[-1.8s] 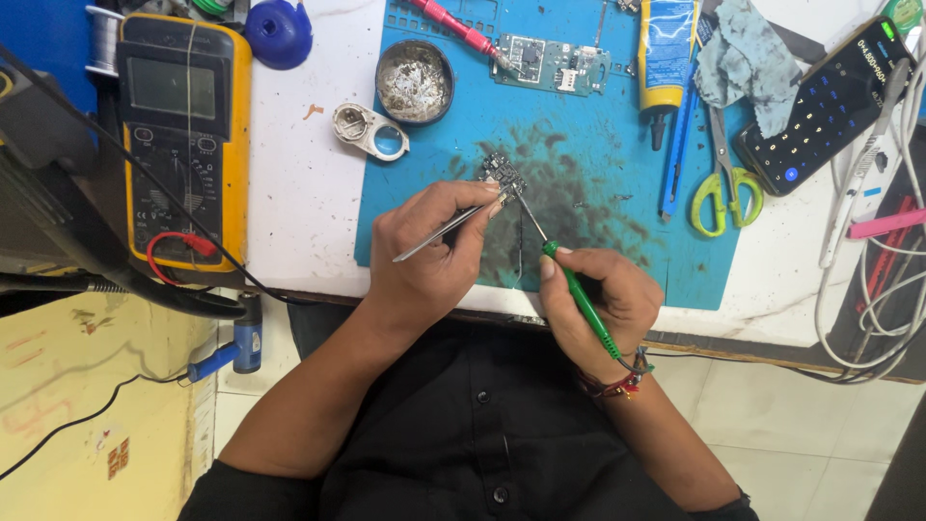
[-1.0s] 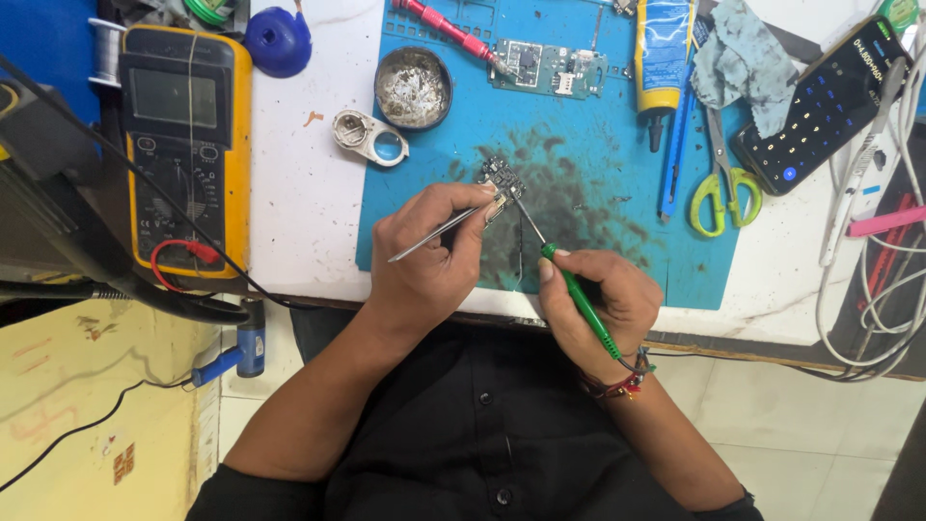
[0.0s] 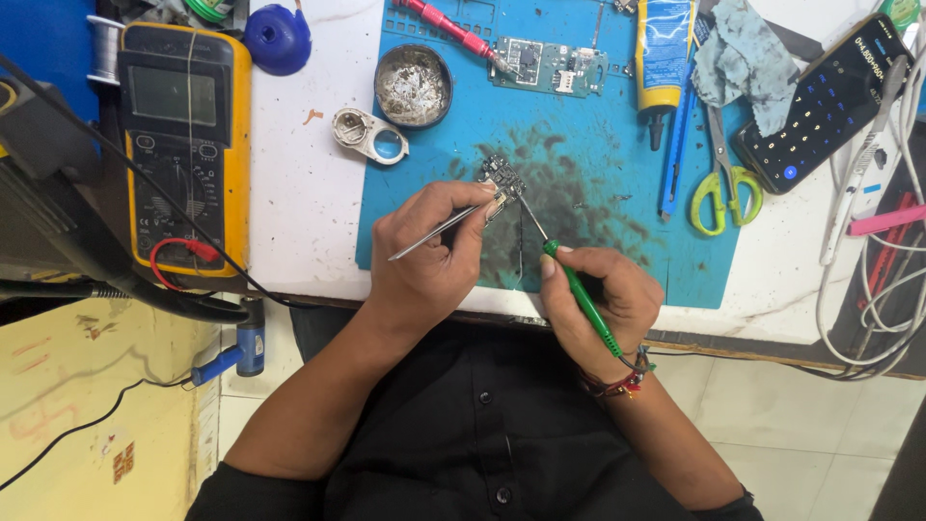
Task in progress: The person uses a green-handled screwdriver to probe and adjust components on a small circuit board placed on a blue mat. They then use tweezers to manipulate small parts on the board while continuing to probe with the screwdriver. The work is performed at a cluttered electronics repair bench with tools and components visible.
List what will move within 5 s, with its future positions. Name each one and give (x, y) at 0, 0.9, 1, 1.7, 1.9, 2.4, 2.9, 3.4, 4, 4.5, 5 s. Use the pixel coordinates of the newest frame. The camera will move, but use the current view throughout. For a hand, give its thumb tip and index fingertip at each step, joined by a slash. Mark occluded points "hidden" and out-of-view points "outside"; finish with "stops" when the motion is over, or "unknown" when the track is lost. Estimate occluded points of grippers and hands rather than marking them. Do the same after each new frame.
right hand: (550, 259)/(563, 254) (551, 258)/(564, 255) (549, 259)/(563, 256) (549, 259)/(563, 255) (549, 259)/(562, 255) (549, 257)/(562, 254) (554, 257)/(567, 250) (566, 255)/(584, 251) (558, 251)/(572, 249) stops

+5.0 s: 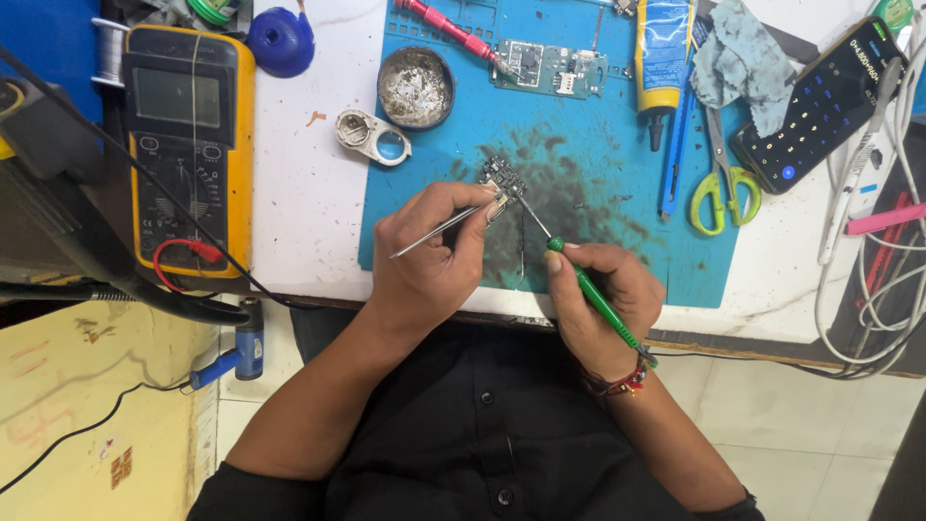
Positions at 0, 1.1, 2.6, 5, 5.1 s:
green-handled soldering iron probe: (580, 276) (583, 276) (636, 274) (709, 334) (711, 341)
metal tweezers: (444, 226) (443, 227) (447, 228) hidden (480, 69)
right hand: (557, 252)/(572, 250) (560, 251)/(575, 248) (619, 243)/(623, 242) (702, 306)/(721, 274) (707, 317)/(722, 277)

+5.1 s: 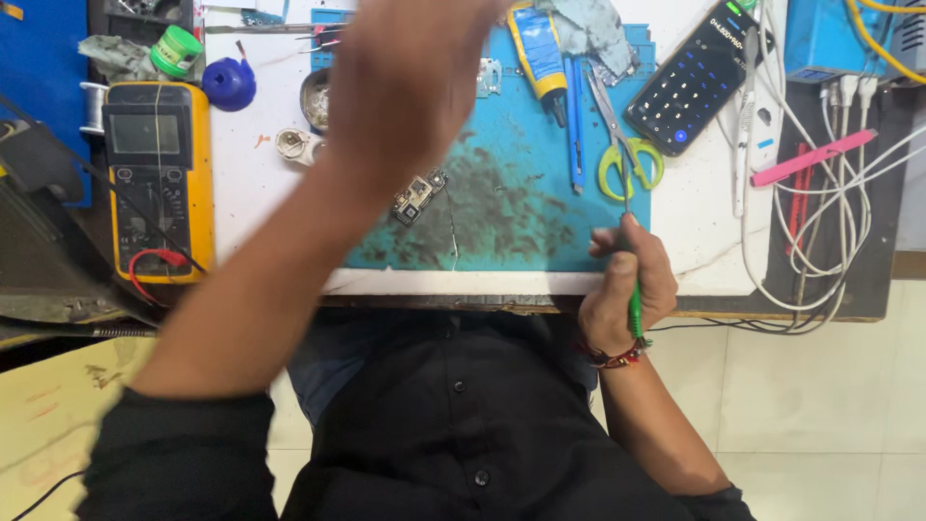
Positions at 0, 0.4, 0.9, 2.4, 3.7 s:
green-handled soldering iron probe: (632, 275) (607, 264) (582, 260) (538, 261) (542, 255)
flat metal file: hidden (499, 208) (482, 176) (483, 169) (476, 178)
left hand: (460, 34)/(485, 3) (480, 258)/(471, 224) (463, 213)/(449, 214) (452, 214)/(443, 212) (449, 219)/(441, 212)
right hand: (623, 253)/(630, 214) (598, 245)/(600, 233) (571, 252)/(587, 242) (530, 247)/(541, 249) (541, 266)/(532, 256)

